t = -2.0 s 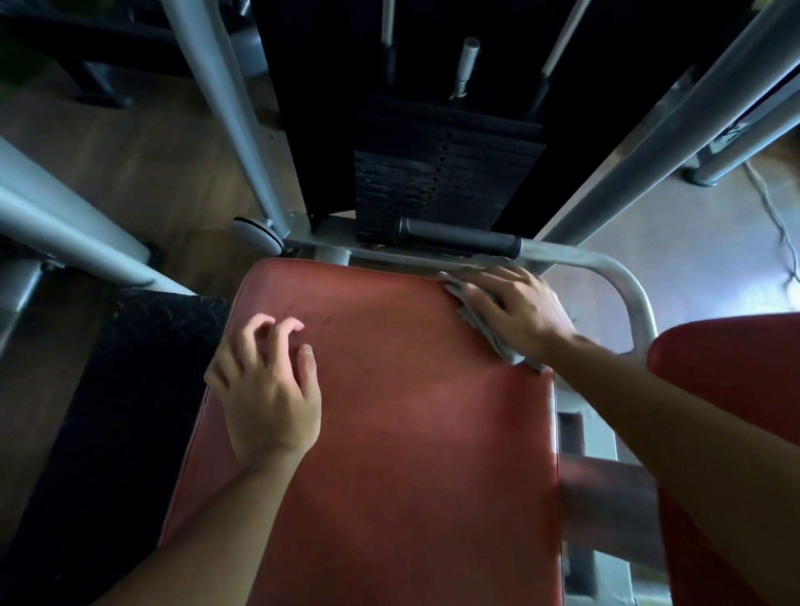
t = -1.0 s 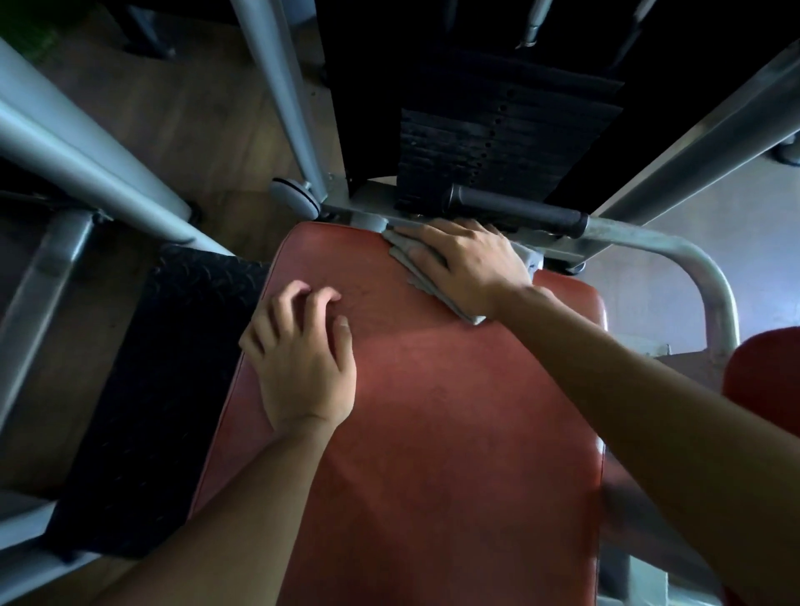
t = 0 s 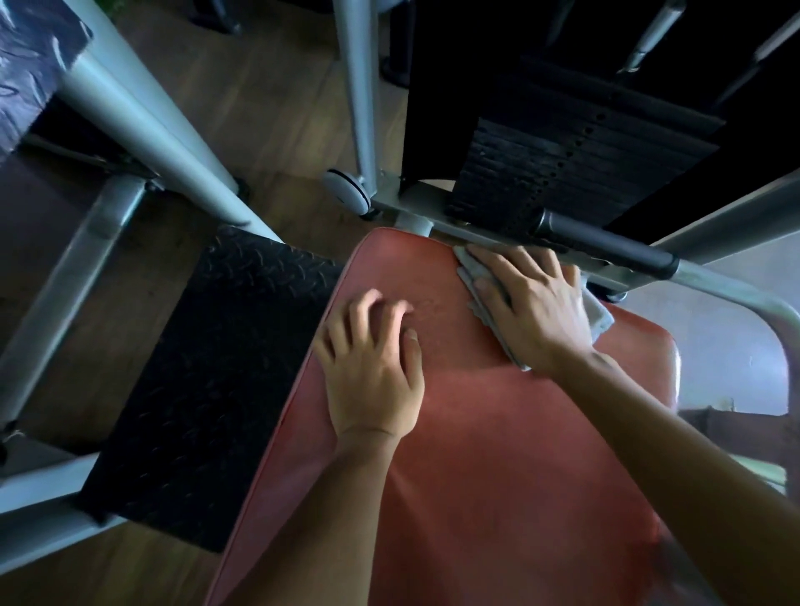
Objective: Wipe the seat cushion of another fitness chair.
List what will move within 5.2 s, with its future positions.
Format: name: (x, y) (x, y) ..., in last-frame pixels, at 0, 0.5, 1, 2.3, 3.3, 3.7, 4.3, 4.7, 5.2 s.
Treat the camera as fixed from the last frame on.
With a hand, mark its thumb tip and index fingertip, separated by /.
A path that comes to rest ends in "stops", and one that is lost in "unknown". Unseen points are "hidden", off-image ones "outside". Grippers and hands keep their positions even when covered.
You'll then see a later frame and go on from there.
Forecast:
gray cleaning cloth: (515, 304) (455, 276) (474, 279) (427, 424) (314, 319) (232, 303) (309, 336) (300, 347) (307, 347)
left hand: (405, 334)/(401, 312) (399, 330)/(403, 311) (402, 334)/(401, 311) (376, 382)/(398, 358) (325, 309)/(324, 269) (245, 268)/(248, 244) (317, 309)/(331, 279) (311, 325)/(321, 290) (315, 310)/(333, 294)
right hand: (483, 274)/(475, 247) (417, 240)/(402, 220) (448, 286)/(441, 246) (492, 437)/(511, 391) (394, 296)/(410, 259) (376, 296)/(396, 255) (381, 297)/(400, 254) stops

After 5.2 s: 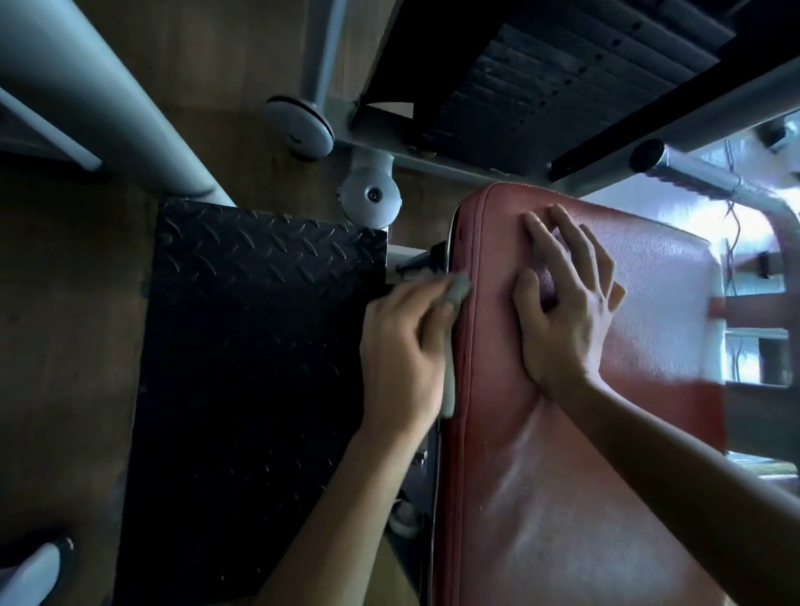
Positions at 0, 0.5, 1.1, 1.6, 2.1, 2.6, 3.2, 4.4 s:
gray cleaning cloth: (448, 346) (457, 313) (438, 341) (446, 358) (418, 418) (441, 386) (454, 353) (440, 376)
left hand: (446, 301)/(455, 275) (448, 262)/(447, 235) (449, 290)/(449, 271) (447, 315)/(450, 285) (418, 381)/(425, 348) (448, 342)/(448, 318) (458, 302)/(460, 284) (441, 334)/(439, 308)
right hand: (531, 272)/(535, 215) (531, 271)/(537, 214) (531, 272)/(535, 215) (533, 272)/(537, 215) (529, 290)/(540, 230) (521, 304)/(531, 243) (525, 306)/(533, 242) (534, 404)/(523, 348)

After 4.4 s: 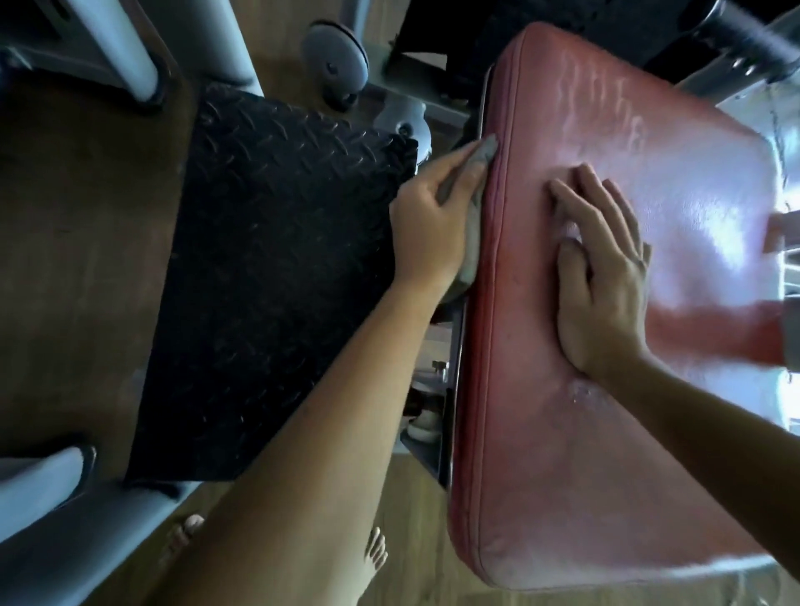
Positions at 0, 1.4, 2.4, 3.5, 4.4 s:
gray cleaning cloth: (471, 225) (513, 242) (372, 423) (446, 456) (397, 426)
left hand: (475, 164)/(473, 148) (540, 239)/(542, 219) (367, 382)/(372, 353) (463, 408)/(466, 386) (411, 379)/(423, 361)
right hand: (573, 242)/(562, 183) (622, 238)/(632, 182) (539, 358)/(537, 295) (538, 357)/(532, 304) (542, 362)/(531, 308)

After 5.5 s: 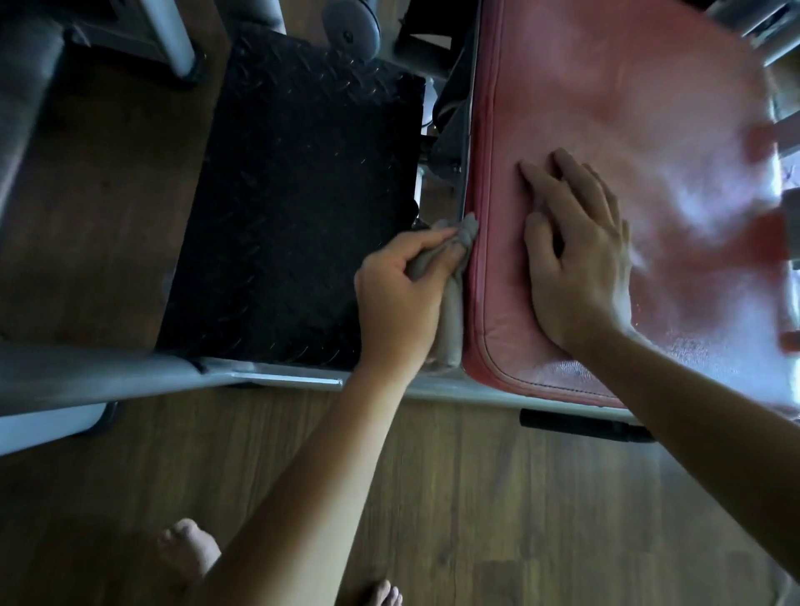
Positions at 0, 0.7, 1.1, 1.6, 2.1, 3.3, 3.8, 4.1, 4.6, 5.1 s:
gray cleaning cloth: (448, 297) (449, 244) (471, 412) (599, 301) (596, 306) (546, 513) (503, 433) (545, 439) (507, 422) (528, 426)
left hand: (457, 252)/(456, 237) (461, 190)/(464, 176) (468, 361)/(470, 336) (623, 249)/(644, 186) (578, 237)/(604, 183) (535, 261)/(563, 275) (528, 248)/(563, 264) (525, 247)/(564, 264) (523, 245)/(563, 267) (530, 250)/(566, 272)
right hand: (541, 212)/(532, 158) (541, 216)/(536, 165) (548, 229)/(539, 179) (754, 279)/(720, 267) (697, 255)/(684, 204) (562, 498)/(590, 469) (537, 412)/(555, 406) (574, 420)/(601, 417) (561, 405)/(568, 401) (569, 411)/(578, 405)

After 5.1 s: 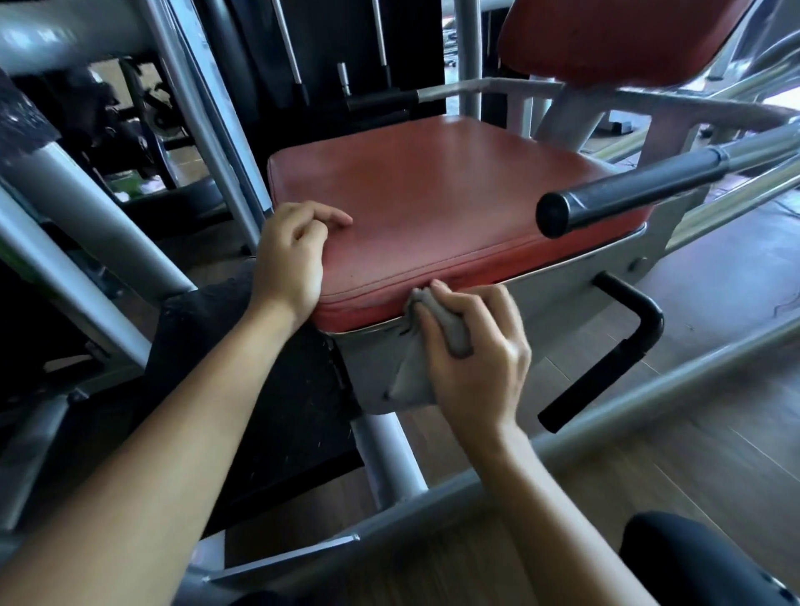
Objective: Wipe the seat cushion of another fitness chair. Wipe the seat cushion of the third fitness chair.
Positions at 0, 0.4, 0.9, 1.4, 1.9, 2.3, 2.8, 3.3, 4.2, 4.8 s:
gray cleaning cloth: (422, 346) (439, 330) (478, 303) (403, 194) (396, 233) (388, 210) hidden hidden hidden hidden
left hand: (315, 228)/(351, 224) (313, 228)/(351, 221) (311, 226)/(347, 222) (297, 222)/(322, 212) (317, 220)/(341, 217) (331, 224)/(333, 218) unknown
right hand: (428, 299)/(439, 294) (447, 282)/(458, 287) (501, 258)/(512, 259) (367, 150)/(372, 120) (368, 200)/(371, 183) (360, 190)/(376, 169) unknown

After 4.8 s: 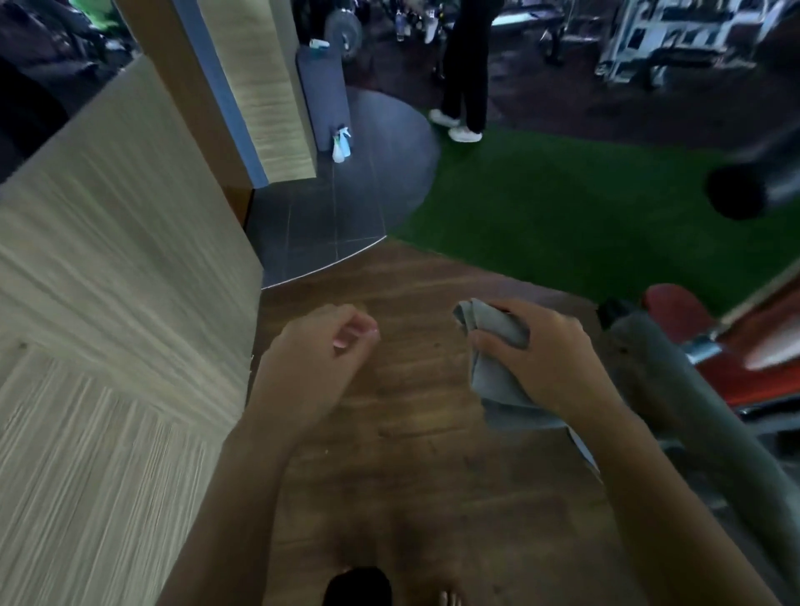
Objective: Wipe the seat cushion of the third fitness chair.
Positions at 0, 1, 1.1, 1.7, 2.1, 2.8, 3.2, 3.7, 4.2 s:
gray cleaning cloth: (502, 365) (634, 217) (666, 214) (685, 282) (682, 307) (688, 319) (687, 317) (690, 338) (705, 353)
left hand: (375, 332)/(378, 333) (578, 165)/(579, 170) (609, 163)/(611, 169) (692, 235)/(693, 242) (681, 285)/(687, 294) (688, 282)/(691, 293) (686, 282)/(690, 294) (692, 302)/(695, 303) (701, 314)/(702, 313)
right hand: (475, 331)/(475, 314) (652, 197)/(660, 196) (688, 194)/(698, 192) (705, 277)/(717, 282) (676, 302)/(689, 306) (699, 311)/(702, 319) (694, 310)/(699, 315) (695, 331)/(702, 338) (711, 349)/(726, 354)

